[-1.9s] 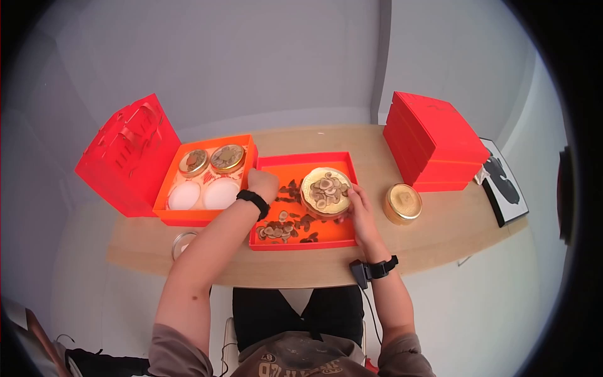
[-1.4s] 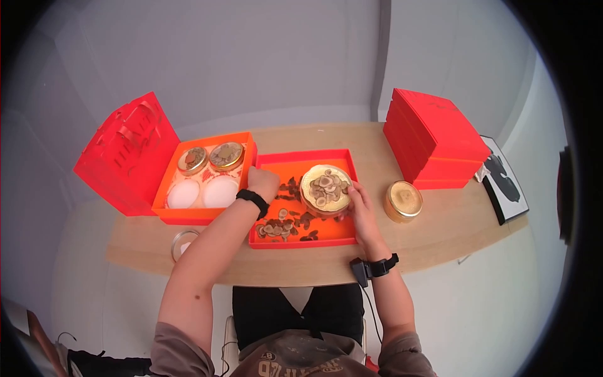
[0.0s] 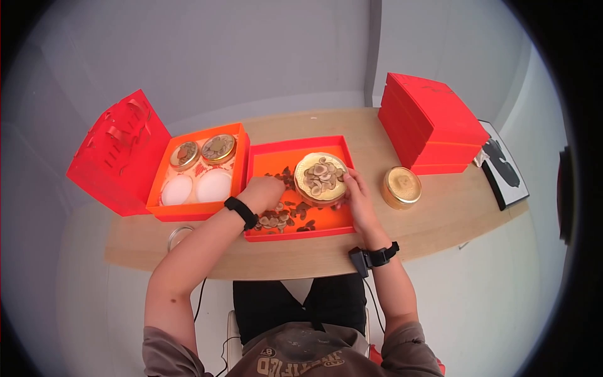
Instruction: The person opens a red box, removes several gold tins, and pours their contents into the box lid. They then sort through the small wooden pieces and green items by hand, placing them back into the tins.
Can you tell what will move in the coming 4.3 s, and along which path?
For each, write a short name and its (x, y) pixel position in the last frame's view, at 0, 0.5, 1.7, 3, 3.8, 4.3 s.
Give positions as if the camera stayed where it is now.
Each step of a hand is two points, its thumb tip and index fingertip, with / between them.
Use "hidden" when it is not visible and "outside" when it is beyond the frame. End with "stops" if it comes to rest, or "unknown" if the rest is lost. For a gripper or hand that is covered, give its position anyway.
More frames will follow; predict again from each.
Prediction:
open gold tin with wooden slices: (321, 178) (321, 178) (320, 178) (251, 164) stops
left hand: (272, 203)/(271, 198) (276, 208)/(272, 201) (302, 159)/(300, 149) (219, 162)/(243, 154) stops
right hand: (346, 174)/(339, 171) (347, 174)/(340, 171) (346, 174)/(339, 171) (290, 220)/(285, 214) (289, 205)/(291, 203) (282, 207)/(277, 199)

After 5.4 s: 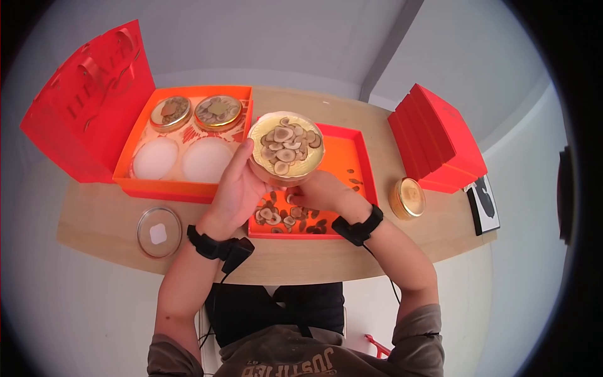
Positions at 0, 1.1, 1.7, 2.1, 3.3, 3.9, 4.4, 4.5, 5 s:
open gold tin with wooden slices: (286, 147) (287, 147) (287, 147) (287, 147) (288, 150) (299, 160) (289, 151) (286, 147) (283, 146)
small bunch of round wooden slices: hidden hidden hidden (293, 216) (334, 169) (311, 150) hidden hidden hidden
left hand: (247, 137)/(275, 132) (247, 138)/(275, 132) (245, 138)/(277, 133) (246, 138)/(276, 132) (250, 138)/(278, 134) (267, 149)/(292, 149) (254, 141)/(282, 139) (248, 138)/(277, 132) (241, 136)/(271, 130)
right hand: (293, 201)/(293, 193) (301, 211)/(296, 204) (299, 225)/(293, 218) (300, 219)/(296, 214) (337, 172)/(332, 169) (315, 158)/(310, 150) (333, 162)/(328, 155) (317, 197)/(307, 192) (293, 214)/(279, 207)

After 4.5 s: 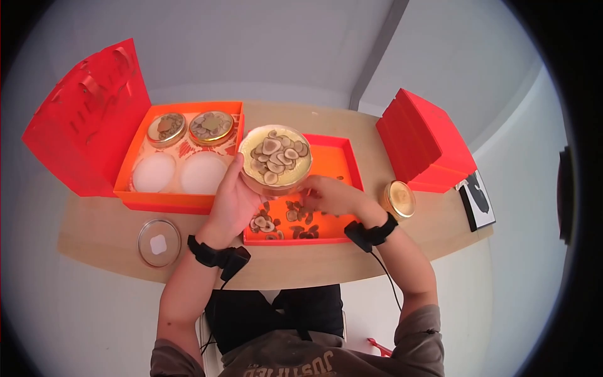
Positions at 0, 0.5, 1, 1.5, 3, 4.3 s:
open gold tin with wooden slices: (275, 158) (272, 157) (272, 158) (273, 158) (283, 166) (289, 170)
small bunch of round wooden slices: hidden (268, 219) (268, 219) (270, 219) (326, 143) hidden
left hand: (239, 151)/(267, 145) (233, 149)/(261, 143) (234, 151)/(262, 144) (233, 150)/(261, 144) (249, 155)/(277, 155) (259, 160)/(286, 162)
right hand: (308, 203)/(298, 199) (286, 221)/(272, 215) (290, 216)/(285, 211) (275, 226)/(273, 216) (326, 144)/(325, 147) (311, 170)/(304, 162)

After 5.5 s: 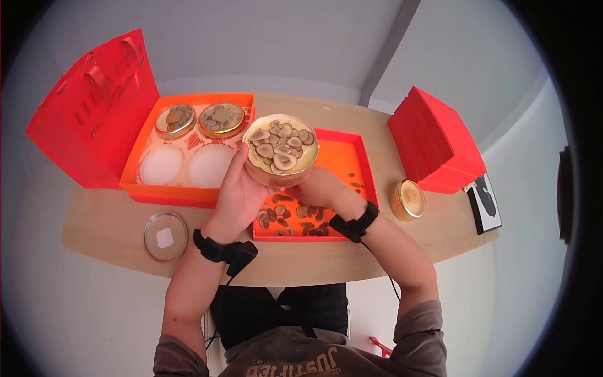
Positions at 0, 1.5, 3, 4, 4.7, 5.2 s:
right hand: (291, 190)/(291, 184) (269, 225)/(270, 218) (319, 200)/(307, 204) (299, 210)/(295, 204) (303, 206)/(296, 203) (299, 204)/(294, 196)

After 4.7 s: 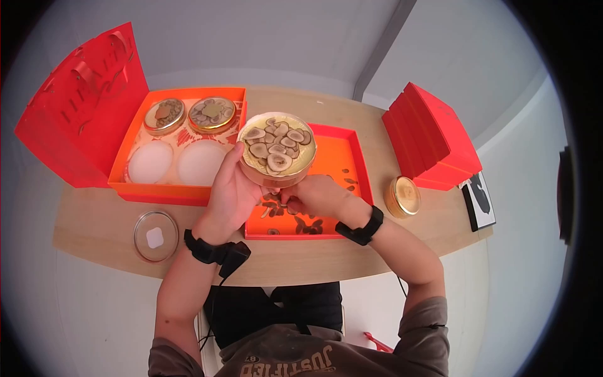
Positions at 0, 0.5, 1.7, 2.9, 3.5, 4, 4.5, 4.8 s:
open gold tin with wooden slices: (277, 148) (277, 148) (276, 148) (275, 147) (285, 154) (229, 180) (222, 214) (220, 216)
left hand: (237, 140)/(266, 135) (237, 139)/(266, 135) (237, 140)/(268, 134) (234, 139)/(263, 132) (251, 143)/(281, 140) (190, 182)/(214, 164) (178, 220)/(198, 196) (174, 222)/(197, 197)
right hand: (296, 203)/(289, 200) (292, 201)/(287, 192) (316, 157)/(315, 156) (273, 213)/(269, 211) (321, 140)/(315, 135) (341, 222)/(337, 219) (306, 211)/(303, 206) (300, 215)/(296, 211)

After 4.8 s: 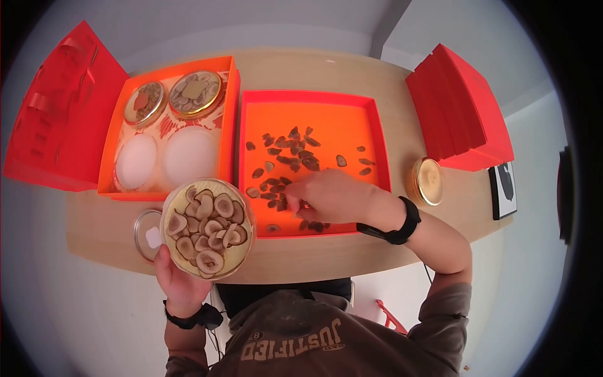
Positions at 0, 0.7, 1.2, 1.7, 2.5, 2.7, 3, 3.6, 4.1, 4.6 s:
open gold tin with wooden slices: (207, 229) (200, 234) (195, 232) (211, 227) (238, 224) (229, 226) (208, 229) (195, 240) (195, 243) (195, 246)
small bunch of round wooden slices: (300, 205) (290, 204) (279, 189) (264, 168) hidden hidden hidden hidden hidden hidden
left hand: (156, 247)/(180, 208) (147, 253)/(171, 214) (148, 252)/(168, 214) (168, 242)/(193, 211) (193, 245)/(216, 207) (182, 249)/(206, 211) (169, 255)/(190, 217) (157, 264)/(178, 226) (156, 268)/(177, 230) (157, 271)/(176, 232)
right hand: (304, 214)/(299, 208) (296, 211)/(293, 209) (256, 196)/(257, 188) (263, 172)/(268, 169) (348, 153)/(348, 144) (345, 163)/(343, 154) (317, 165)/(309, 153) (273, 167)/(272, 160) (273, 165)/(275, 162) (259, 197)/(261, 192)

